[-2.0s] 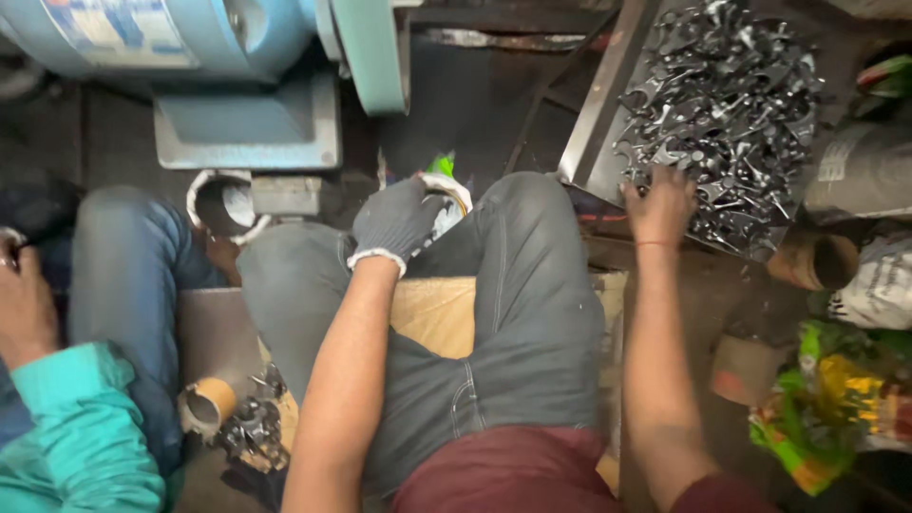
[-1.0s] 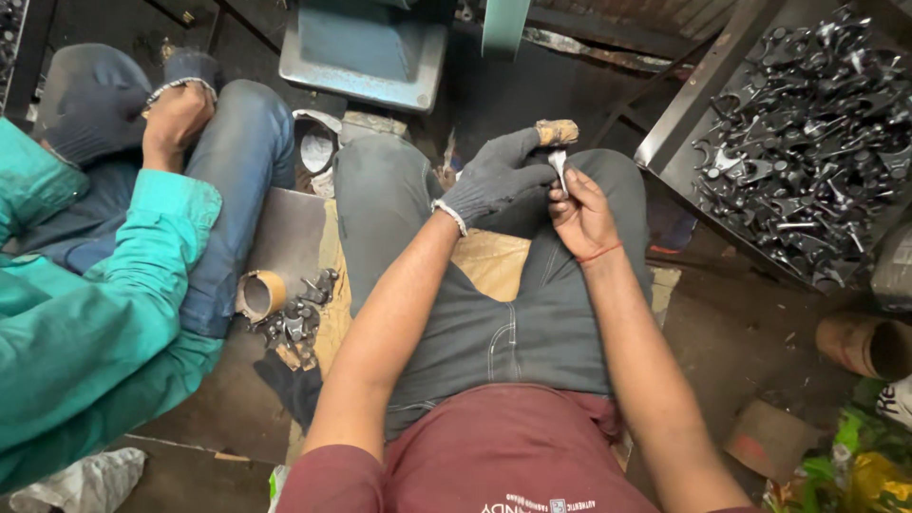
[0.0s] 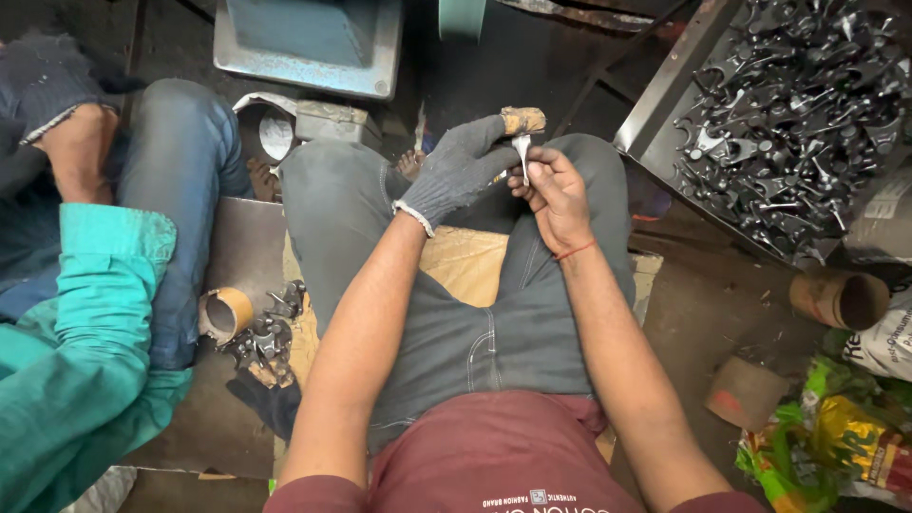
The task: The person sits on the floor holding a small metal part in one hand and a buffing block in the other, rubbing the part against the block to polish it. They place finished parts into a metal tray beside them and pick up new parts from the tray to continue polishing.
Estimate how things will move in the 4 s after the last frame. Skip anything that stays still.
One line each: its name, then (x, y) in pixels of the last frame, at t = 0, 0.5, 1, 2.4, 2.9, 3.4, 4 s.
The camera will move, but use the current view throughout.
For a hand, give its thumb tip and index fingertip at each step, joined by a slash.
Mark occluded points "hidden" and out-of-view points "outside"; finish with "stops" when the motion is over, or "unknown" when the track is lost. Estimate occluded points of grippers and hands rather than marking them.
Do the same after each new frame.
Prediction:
small metal fork part: (522, 152) (521, 149) (519, 143) (535, 198) (538, 214) (519, 166) (530, 160)
left hand: (517, 152)/(528, 117) (516, 148)/(524, 117) (517, 149)/(517, 116) (536, 183)/(556, 146) (533, 205)/(568, 164) (511, 140)/(518, 110) (517, 152)/(524, 127)
right hand: (537, 167)/(531, 156) (534, 166)/(527, 156) (536, 165)/(536, 145) (549, 186)/(531, 168) (546, 197)/(533, 184) (527, 186)/(527, 163) (543, 174)/(535, 162)

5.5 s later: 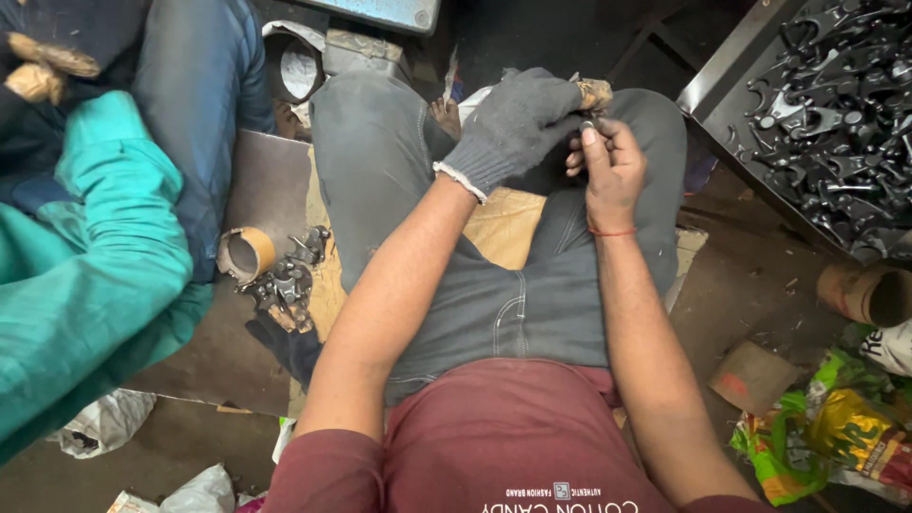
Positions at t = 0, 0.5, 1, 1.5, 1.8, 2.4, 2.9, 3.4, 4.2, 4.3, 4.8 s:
left hand: (574, 121)/(582, 100) (573, 117)/(580, 102) (573, 98)/(585, 74) (581, 104)/(599, 82) (581, 103)/(607, 81) (598, 119)/(612, 56) (588, 117)/(611, 66) (584, 98)/(599, 82) (573, 106)/(588, 83) stops
right hand: (589, 131)/(586, 125) (590, 132)/(587, 126) (597, 130)/(596, 116) (602, 139)/(608, 114) (600, 143)/(610, 116) (600, 142)/(616, 115) (595, 141)/(606, 117) (601, 134)/(605, 114) (599, 133)/(600, 115) (595, 133)/(597, 114) (584, 130)/(586, 109)

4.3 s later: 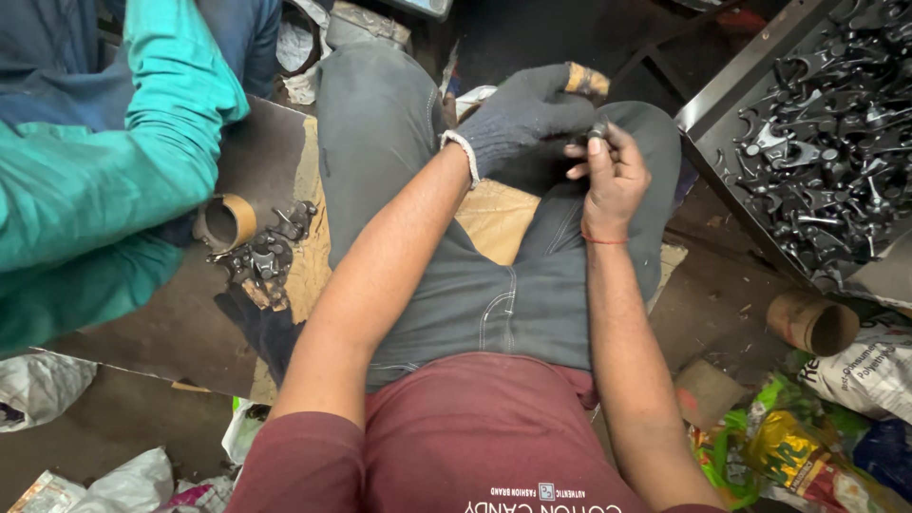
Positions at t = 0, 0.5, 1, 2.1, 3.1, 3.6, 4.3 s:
small metal fork part: (596, 133) (589, 133) (577, 127) hidden hidden hidden hidden
small metal fork part: hidden hidden hidden hidden (592, 256) (571, 289) (566, 296)
left hand: (589, 115)/(602, 87) (585, 111)/(595, 89) (583, 119)/(590, 90) (557, 141)/(566, 122) (557, 278)/(564, 228) (545, 290)/(580, 248) (539, 296)/(563, 235)
right hand: (596, 139)/(598, 121) (586, 134)/(590, 115) (564, 133)/(569, 112) (753, 161)/(767, 160) (613, 251)/(610, 237) (564, 325)/(594, 299) (551, 329)/(589, 293)

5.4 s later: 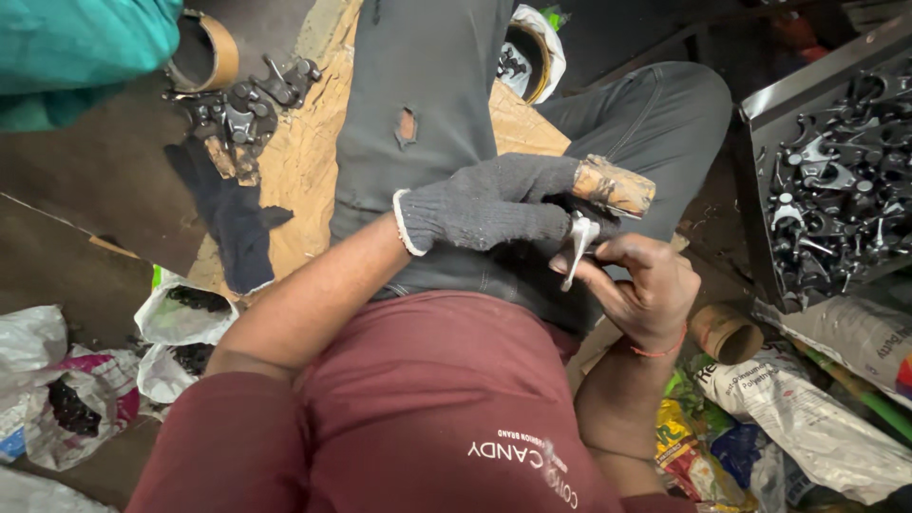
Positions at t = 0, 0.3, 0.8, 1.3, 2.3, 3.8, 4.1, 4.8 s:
small metal fork part: (580, 241) (580, 234) (573, 225) (573, 218) (573, 214) hidden hidden hidden
left hand: (560, 229)/(613, 189) (563, 219)/(608, 182) (561, 212)/(605, 171) (560, 205)/(602, 168) (563, 203)/(598, 169) (624, 58)/(635, 38) (610, 83)/(621, 53) (656, 221)/(692, 175)
right hand: (563, 264)/(613, 250) (567, 256)/(614, 244) (557, 241)/(584, 239) (575, 234)/(593, 221) (594, 214)/(601, 216) (762, 154)/(775, 158) (750, 147)/(764, 152) (632, 225)/(699, 233)

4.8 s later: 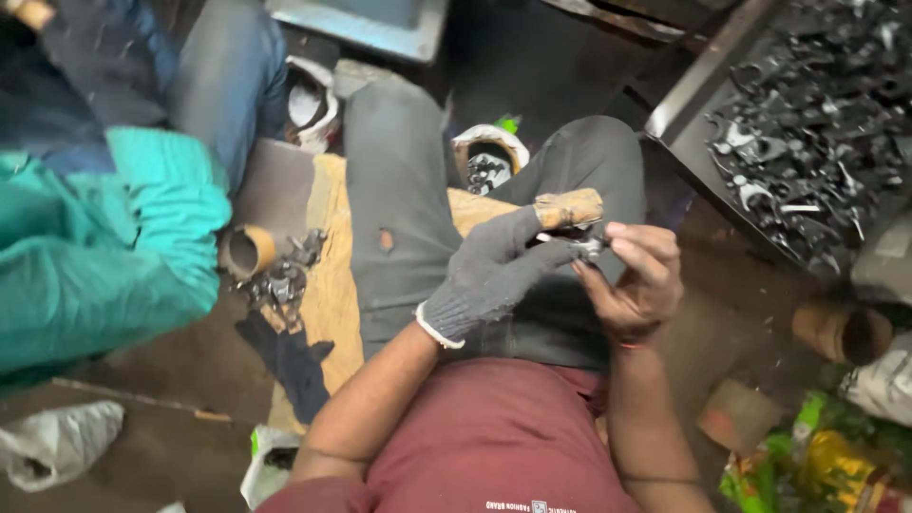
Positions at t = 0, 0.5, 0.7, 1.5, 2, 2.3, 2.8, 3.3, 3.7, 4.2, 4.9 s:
small metal fork part: (581, 247) (571, 242) (569, 237) (567, 236) (562, 238) (568, 245) (557, 248) (550, 177) hidden hidden hidden
small metal fork part: hidden hidden hidden hidden hidden hidden hidden hidden hidden (628, 162) (568, 196)
left hand: (571, 246)/(584, 205) (533, 216)/(563, 221) (532, 216)/(561, 223) (537, 217)/(552, 241) (539, 241)/(536, 251) (538, 247)/(538, 248) (534, 252)/(534, 238) (546, 182)/(530, 177) (537, 180)/(531, 173) (553, 180)/(557, 148) (556, 189)/(580, 158)
right hand: (575, 257)/(618, 243) (585, 259)/(598, 234) (587, 249)/(594, 236) (586, 248)/(586, 238) (587, 242)/(583, 242) (588, 264)/(591, 243) (565, 265)/(572, 247) (675, 169)/(691, 159) (715, 173)/(729, 160) (641, 174)/(653, 154) (577, 213)/(594, 190)

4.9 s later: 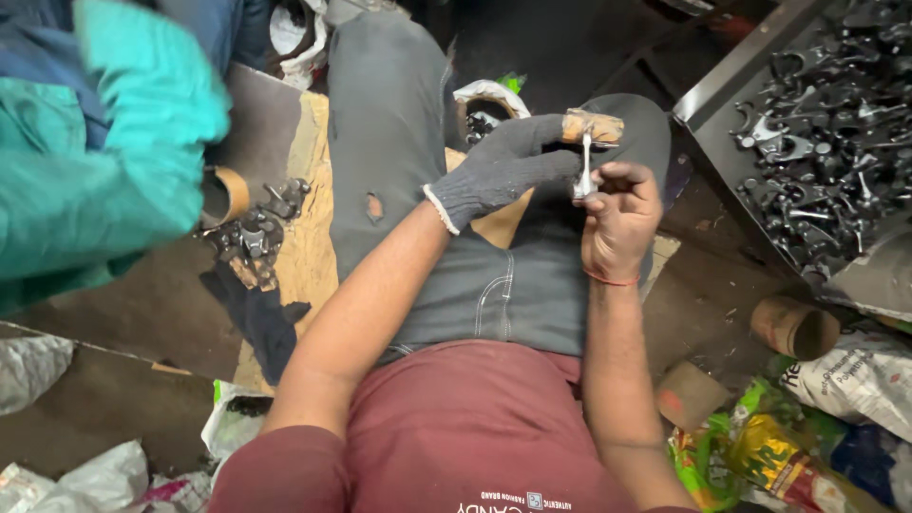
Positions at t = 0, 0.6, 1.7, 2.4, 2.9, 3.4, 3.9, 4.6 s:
small metal fork part: hidden hidden (586, 185) (571, 256) (699, 152) hidden hidden hidden
small metal fork part: hidden hidden hidden hidden hidden hidden (762, 174) (599, 258)
left hand: (576, 165)/(607, 133) (538, 165)/(536, 146) (569, 195)/(578, 176) (549, 245)/(578, 215) (528, 196)/(535, 167) (525, 195)/(523, 180) (534, 201)/(532, 171) (572, 282)/(583, 222)
right hand: (591, 193)/(611, 170) (669, 151)/(680, 143) (588, 204)/(651, 183) (547, 266)/(672, 269) (681, 166)/(736, 149) (788, 192)/(820, 172) (759, 182)/(774, 179) (612, 253)/(620, 245)

